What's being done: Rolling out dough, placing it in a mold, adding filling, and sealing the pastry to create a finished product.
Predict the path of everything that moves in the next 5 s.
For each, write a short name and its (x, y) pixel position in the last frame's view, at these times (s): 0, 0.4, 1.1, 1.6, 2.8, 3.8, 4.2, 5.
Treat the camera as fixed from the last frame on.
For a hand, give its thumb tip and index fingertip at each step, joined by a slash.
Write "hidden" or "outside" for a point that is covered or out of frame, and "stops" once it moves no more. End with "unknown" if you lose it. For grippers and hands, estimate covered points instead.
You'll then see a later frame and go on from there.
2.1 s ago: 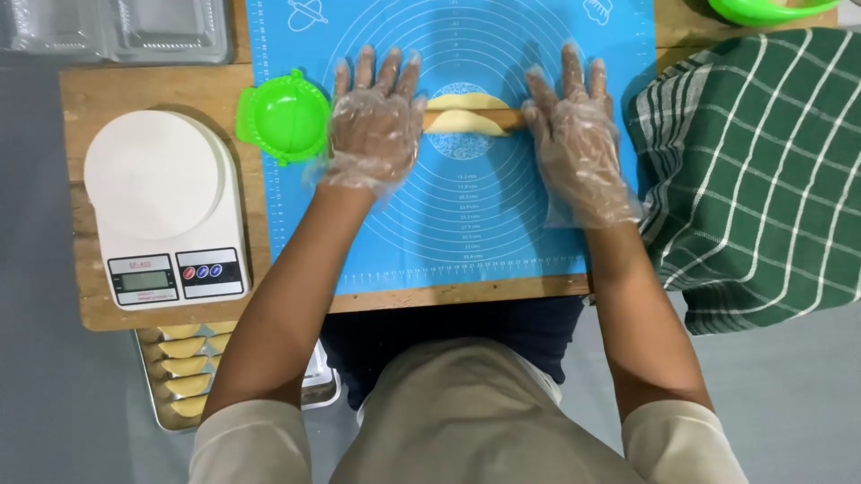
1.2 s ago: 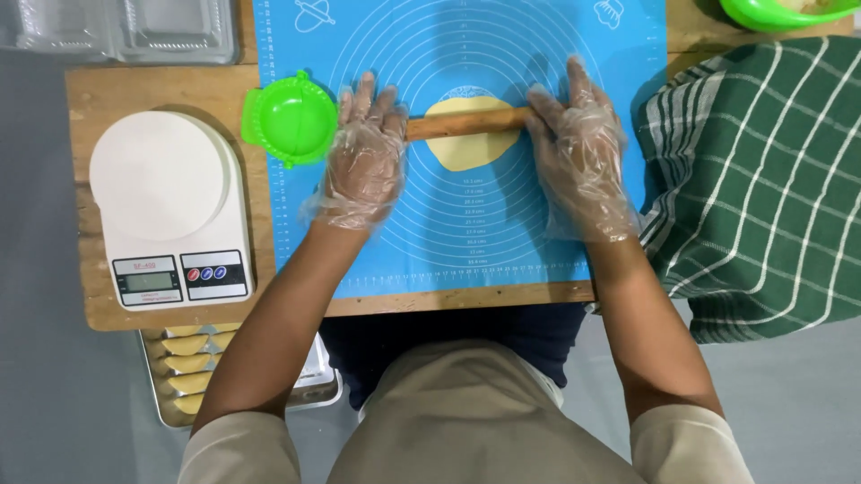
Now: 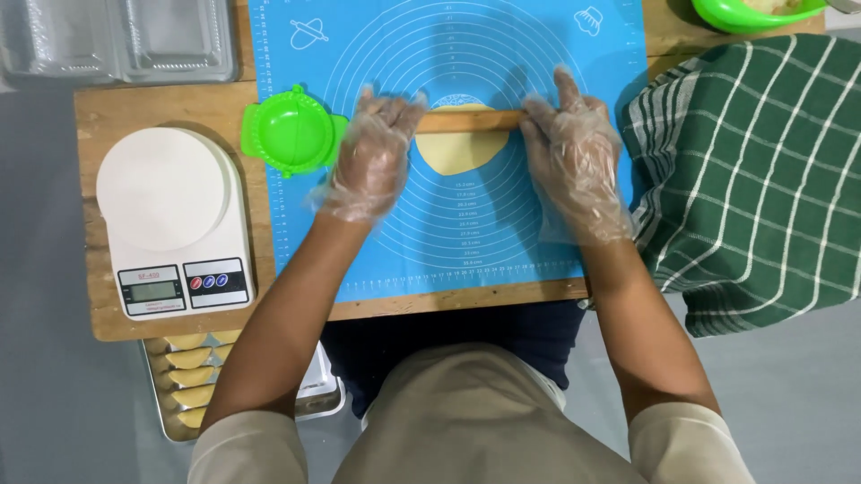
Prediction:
wooden rolling pin: (470, 121) (475, 121) (477, 150) (470, 165) (477, 154) (470, 142) (468, 114) (469, 117)
left hand: (352, 182)/(394, 90) (432, 118)/(433, 77) (409, 141)/(441, 111) (409, 159)/(428, 135) (428, 154)/(454, 123) (436, 132)/(423, 80) (420, 85)/(405, 35) (429, 99)/(416, 45)
right hand: (524, 118)/(527, 100) (526, 95)/(537, 56) (500, 195)/(543, 138) (494, 228)/(523, 176) (506, 161)/(538, 109) (510, 122)/(521, 67) (488, 56)/(498, 6) (510, 71)/(526, 17)

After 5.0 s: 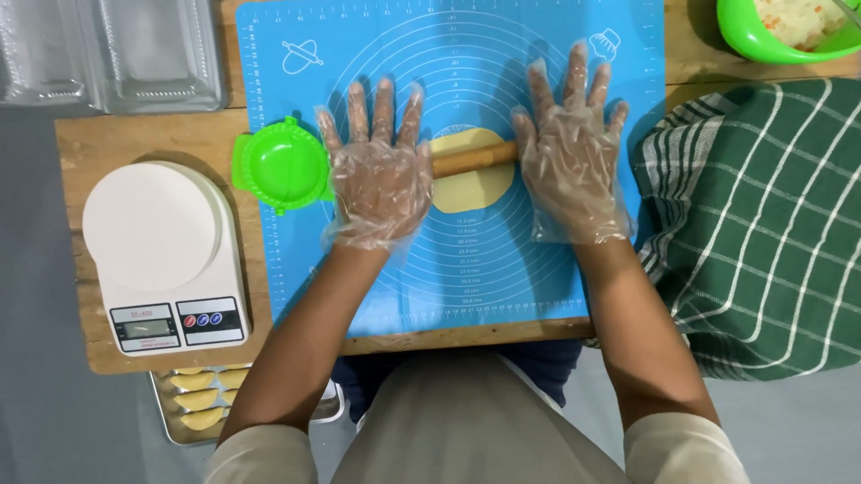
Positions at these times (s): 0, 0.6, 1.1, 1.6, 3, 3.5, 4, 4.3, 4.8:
wooden rolling pin: (474, 159) (474, 144) (476, 127) (481, 147) (482, 179) (474, 143) (468, 123) (470, 112) (474, 104)
left hand: (431, 139)/(418, 84) (445, 86)/(452, 26) (447, 42)/outside (440, 110)/(428, 55) (447, 173)/(427, 112) (429, 94)/(409, 41) (416, 62)/(393, 8) (398, 40)/outside (434, 74)/(409, 21)
right hand: (518, 111)/(537, 53) (528, 110)/(555, 52) (533, 80)/(566, 26) (532, 106)/(563, 55) (534, 127)/(563, 65) (515, 62)/outside (518, 14)/outside outside (516, 27)/outside

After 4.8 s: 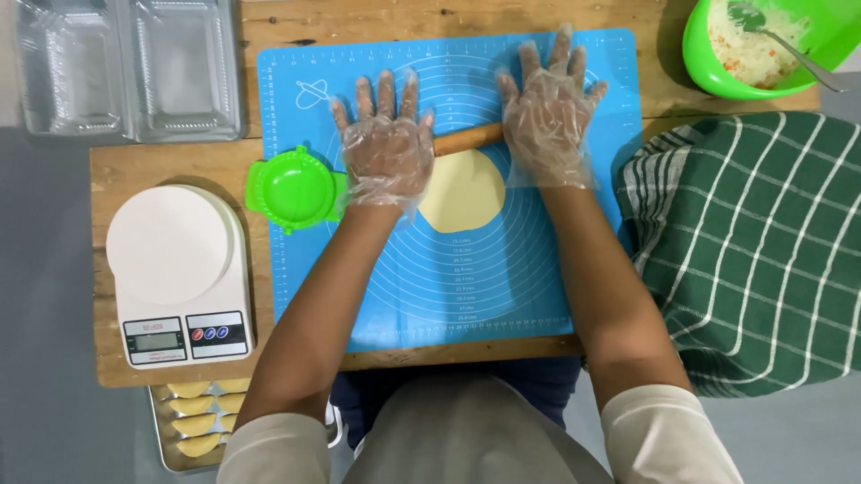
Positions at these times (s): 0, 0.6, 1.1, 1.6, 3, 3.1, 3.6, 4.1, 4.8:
wooden rolling pin: (467, 138) (467, 133) (474, 199) (484, 161) (466, 148) (464, 145) (467, 136) (468, 197) (459, 170)
left hand: (430, 112)/(408, 68) (432, 154)/(417, 138) (447, 203)/(435, 174) (457, 127)/(448, 78) (422, 133)/(402, 91) (416, 123)/(398, 84) (436, 141)/(436, 99) (427, 212)/(419, 177) (431, 111)/(419, 65)
right hand: (503, 73)/(524, 49) (516, 61)/(533, 43) (517, 175)/(538, 145) (506, 100)/(534, 50) (509, 88)/(530, 50) (507, 84)/(528, 44) (511, 91)/(527, 67) (515, 160)/(520, 127) (499, 117)/(525, 78)

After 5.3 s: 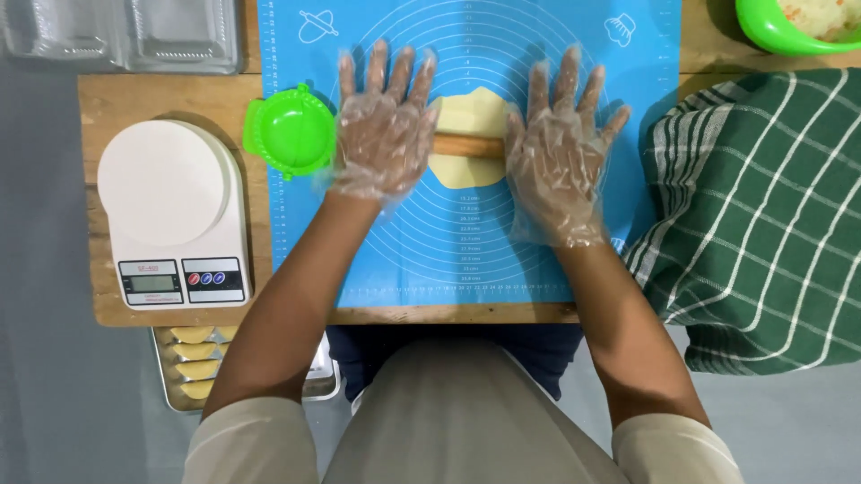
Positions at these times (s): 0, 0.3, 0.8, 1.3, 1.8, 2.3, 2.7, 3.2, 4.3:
wooden rolling pin: (471, 147) (471, 161) (473, 180) (481, 142) (484, 166) (476, 185) (469, 194) (470, 190) (493, 142)
left hand: (438, 106)/(431, 48) (435, 146)/(425, 89) (417, 193)/(421, 150) (433, 150)/(429, 117) (435, 147)/(450, 122) (424, 176)/(440, 155) (425, 185)/(431, 164) (418, 196)/(426, 159) (457, 134)/(453, 84)
right hand: (513, 108)/(542, 57) (509, 146)/(538, 87) (511, 184)/(535, 131) (539, 104)/(551, 71) (519, 182)/(552, 131) (491, 242)/(536, 185) (496, 243)/(522, 192) (512, 199)/(526, 149) (536, 102)/(545, 53)

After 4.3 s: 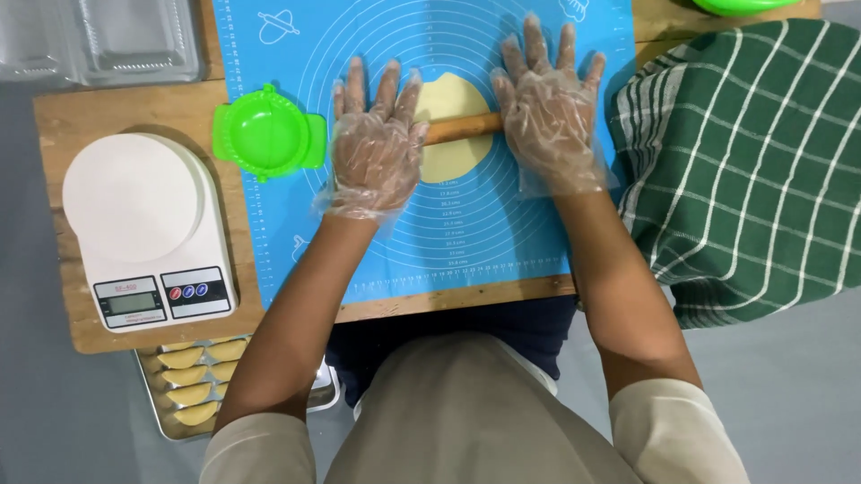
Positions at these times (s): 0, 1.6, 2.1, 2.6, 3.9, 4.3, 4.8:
wooden rolling pin: (463, 128) (464, 140) (480, 158) (479, 161) (475, 163) (468, 184) (462, 138)
left hand: (427, 122)/(417, 75) (396, 105)/(405, 57) (416, 170)/(415, 116) (410, 186)/(413, 133) (426, 146)/(430, 89) (411, 185)/(424, 134) (412, 105)/(401, 49)
right hand: (500, 83)/(503, 35) (519, 146)/(517, 105) (525, 183)/(520, 139) (524, 166)/(520, 128) (498, 190)/(533, 135) (491, 239)/(522, 184) (506, 131)/(520, 77)

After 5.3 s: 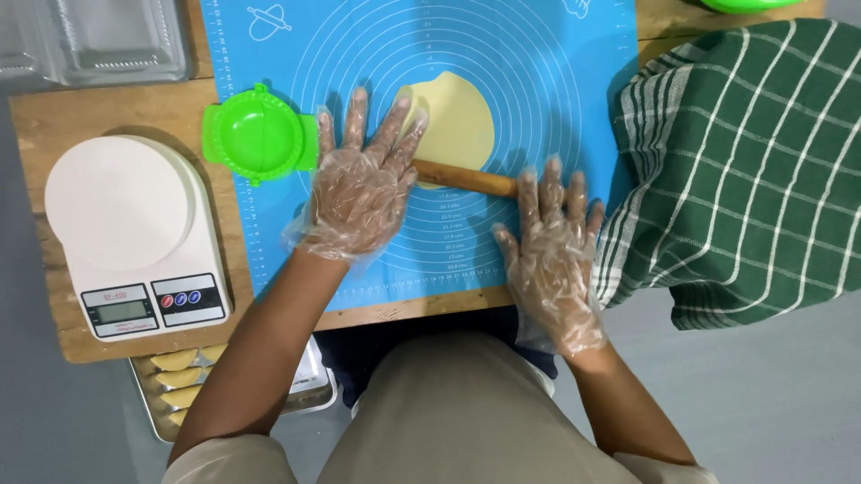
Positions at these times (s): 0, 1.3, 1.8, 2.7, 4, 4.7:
wooden rolling pin: (465, 179) (463, 148) (459, 118) (474, 110) (459, 78) (459, 78)
left hand: (416, 172)/(423, 113) (412, 113)/(394, 54) (407, 77)/(380, 16) (449, 128)/(434, 51) (458, 154)/(446, 159) (455, 167)/(451, 154)
right hand: (497, 226)/(530, 168) (521, 133)/(533, 77) (492, 58)/(502, 9) (505, 148)/(513, 119) (492, 154)/(492, 122) (482, 150)/(473, 141)

